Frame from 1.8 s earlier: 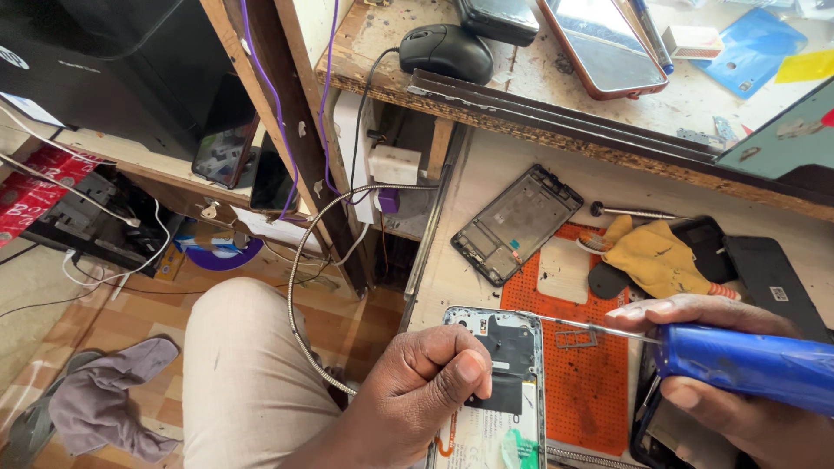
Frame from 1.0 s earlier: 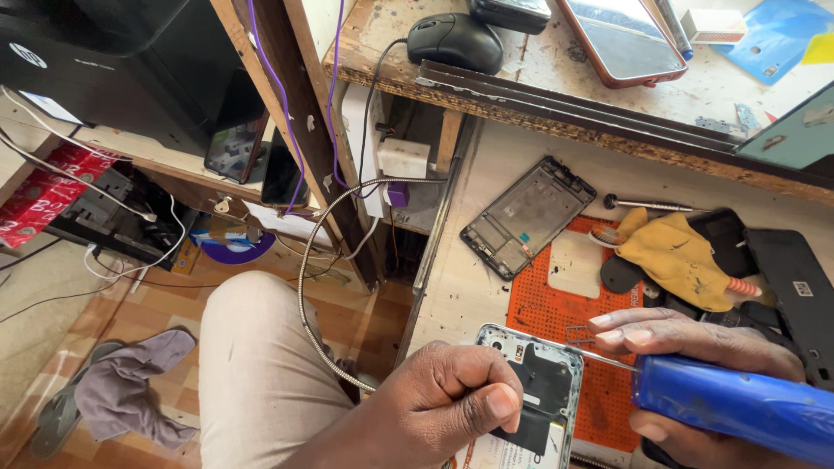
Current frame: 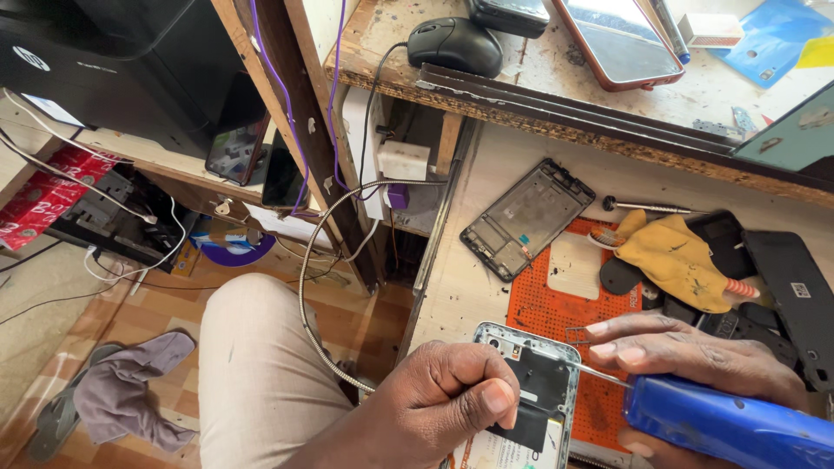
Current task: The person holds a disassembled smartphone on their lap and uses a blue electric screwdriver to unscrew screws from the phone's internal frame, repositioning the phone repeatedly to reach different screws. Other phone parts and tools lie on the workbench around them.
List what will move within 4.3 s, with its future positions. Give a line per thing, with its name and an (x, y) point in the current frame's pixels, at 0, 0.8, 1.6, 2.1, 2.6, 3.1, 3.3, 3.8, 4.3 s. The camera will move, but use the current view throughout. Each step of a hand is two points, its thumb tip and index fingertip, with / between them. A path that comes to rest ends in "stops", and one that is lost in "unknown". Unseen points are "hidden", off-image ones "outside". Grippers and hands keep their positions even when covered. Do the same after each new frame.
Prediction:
opened smartphone with exposed battery: (517, 427) (498, 397) (502, 418) (504, 418) (505, 414) (507, 419) (508, 422) (501, 410) (499, 410)
blue electric screwdriver: (723, 425) (755, 406) (758, 375) (755, 376) (754, 375) (744, 382) (740, 388) (756, 378) (752, 382)
left hand: (508, 395)/(501, 422) (480, 347)/(483, 381) (485, 372)/(480, 407) (490, 373)/(481, 410) (490, 369)/(484, 406) (495, 378)/(488, 413) (496, 383)/(489, 415) (488, 369)/(489, 395) (486, 369)/(488, 398)
right hand: (622, 437)/(619, 352) (652, 409)/(654, 324) (662, 404)/(637, 327) (662, 408)/(639, 331) (661, 404)/(640, 328) (640, 407)/(628, 329) (636, 408)/(626, 334) (669, 405)/(648, 327) (653, 407)/(637, 331)

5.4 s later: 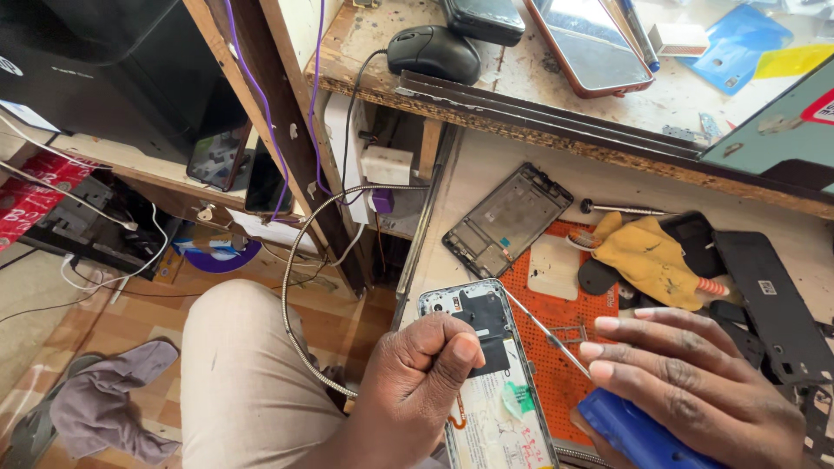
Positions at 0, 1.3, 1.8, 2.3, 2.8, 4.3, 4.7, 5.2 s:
opened smartphone with exposed battery: (487, 384) (477, 372) stops
blue electric screwdriver: (645, 440) outside outside outside (612, 465) (606, 468) stops
left hand: (471, 344)/(473, 365) (465, 334)/(466, 346) (447, 320)/(455, 336) (450, 328)/(457, 344) (444, 318)/(454, 338) (433, 311)/(447, 337) stops
right hand: (597, 438)/(593, 365) (638, 459)/(609, 404) (632, 467)/(608, 412) (630, 461)/(600, 401) (618, 458)/(594, 399) (616, 453)/(595, 423) (618, 452)/(596, 416) (618, 451)/(599, 423)

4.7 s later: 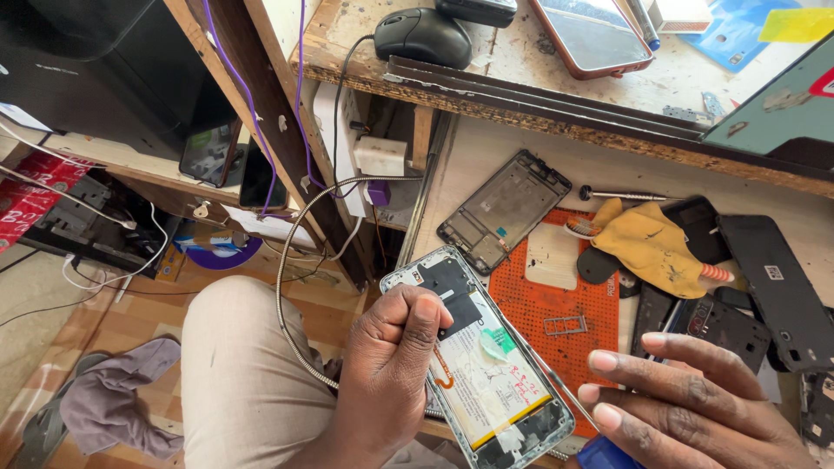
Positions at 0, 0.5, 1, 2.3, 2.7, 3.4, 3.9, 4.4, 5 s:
blue electric screwdriver: (607, 457) (606, 456) (605, 455) (597, 457) (598, 456) (623, 452) stops
left hand: (430, 305)/(445, 331) (432, 306)/(447, 330) (430, 306)/(445, 330) (429, 306)/(444, 329) (433, 309)/(446, 334) (440, 316)/(452, 343) stops
right hand: (619, 442)/(597, 407) (620, 442)/(600, 414) (614, 436)/(596, 408) (620, 432)/(590, 401) (613, 444)/(592, 412) (626, 448)/(613, 395) (633, 451)/(612, 390) stops

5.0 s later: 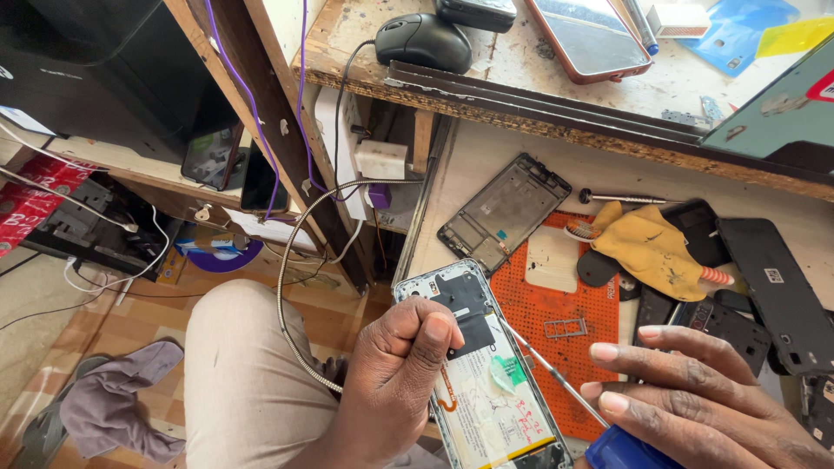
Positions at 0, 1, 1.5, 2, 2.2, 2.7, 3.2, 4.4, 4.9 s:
opened smartphone with exposed battery: (478, 373) (479, 375) (479, 375) (481, 377) (482, 385) (482, 394) (483, 397) (488, 372) (443, 306)
blue electric screwdriver: (628, 453) (617, 454) (611, 456) (610, 455) (610, 453) (611, 451) (614, 447) (702, 450) outside
left hand: (442, 324)/(452, 351) (442, 324)/(454, 351) (442, 323)/(454, 351) (444, 326)/(457, 352) (447, 328)/(460, 359) (457, 342)/(465, 375) (462, 347)/(464, 380) (459, 345)/(443, 295) (422, 309)/(394, 265)
right hand: (637, 453)/(611, 388) (638, 446)/(607, 408) (624, 442)/(602, 414) (630, 446)/(601, 412) (630, 439)/(601, 409) (629, 442)/(600, 393) (625, 442)/(604, 392) (611, 422)/(671, 357) (644, 465)/(634, 407)

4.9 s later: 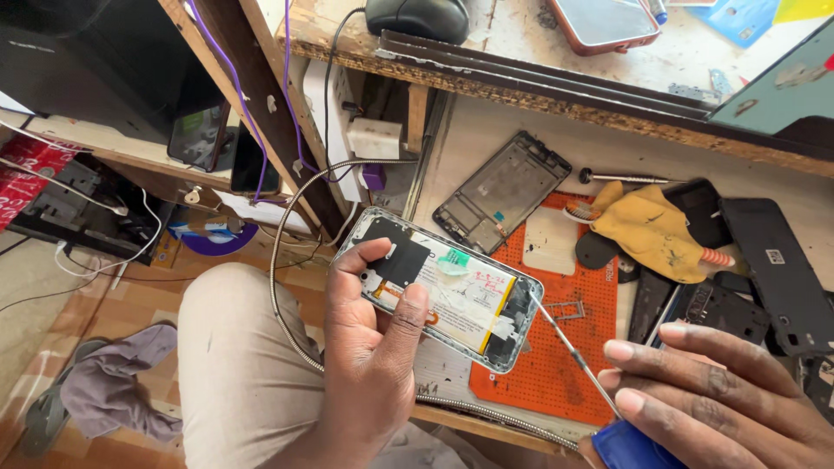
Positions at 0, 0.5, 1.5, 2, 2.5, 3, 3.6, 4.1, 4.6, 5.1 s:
opened smartphone with exposed battery: (439, 289) (432, 285) (419, 282) (420, 282) (429, 286) (433, 294) (450, 307) (465, 318) stops
blue electric screwdriver: (636, 451) (673, 425) (692, 411) (688, 416) (695, 415) (688, 419) (687, 420) (666, 427) (670, 426) (674, 425)
left hand: (417, 293)/(389, 248) (411, 294)/(384, 249) (417, 303)/(401, 270) (411, 295)/(401, 265) (412, 293)/(403, 264) (423, 314)/(411, 281) (427, 312)/(420, 282) stops
right hand: (638, 445)/(630, 389) (605, 408)/(638, 351) (592, 382)/(619, 319) (589, 390)/(616, 323) (602, 391)/(622, 321) (590, 402)/(609, 327) (586, 400)/(607, 323) (628, 430)/(614, 355) (640, 424)/(627, 357) (645, 428)/(633, 355)

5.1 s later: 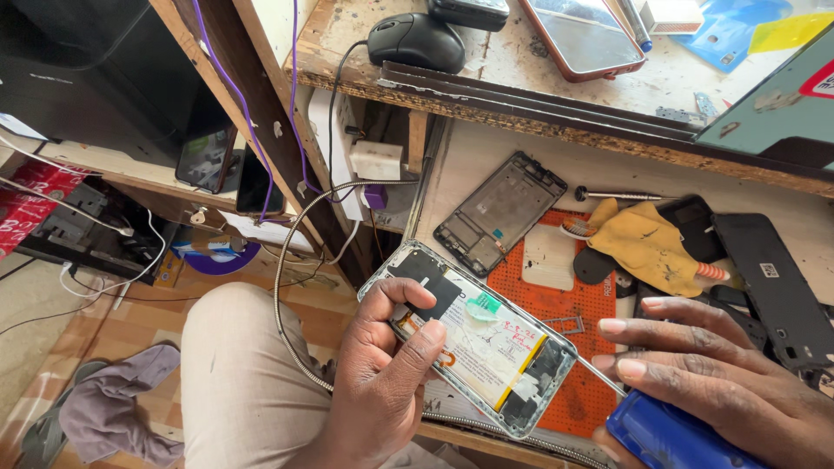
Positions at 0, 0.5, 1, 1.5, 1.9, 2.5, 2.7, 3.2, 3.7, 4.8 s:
opened smartphone with exposed battery: (468, 339) (468, 344) (470, 345) (473, 350) (477, 356) (480, 358) (482, 358) (485, 359) (485, 360) (469, 354)
blue electric screwdriver: (678, 440) (672, 441) (672, 441) (671, 441) (663, 442) (648, 444) (647, 444) (630, 442) (623, 446) (630, 449)
left hand: (435, 328)/(426, 301) (435, 333)/(429, 304) (436, 333)/(429, 303) (439, 337)/(432, 307) (442, 343)/(438, 310) (446, 344)/(442, 311) (446, 346)/(442, 315) (448, 350)/(446, 318) (449, 349)/(444, 319) (435, 338)/(426, 306)
right hand: (649, 444)/(633, 370) (685, 423)/(628, 373) (665, 431)/(628, 372) (662, 434)/(626, 372) (649, 441)/(622, 374) (624, 455)/(613, 370) (622, 455)/(610, 372) (632, 440)/(609, 373) (624, 443)/(603, 381) (640, 448)/(613, 391)

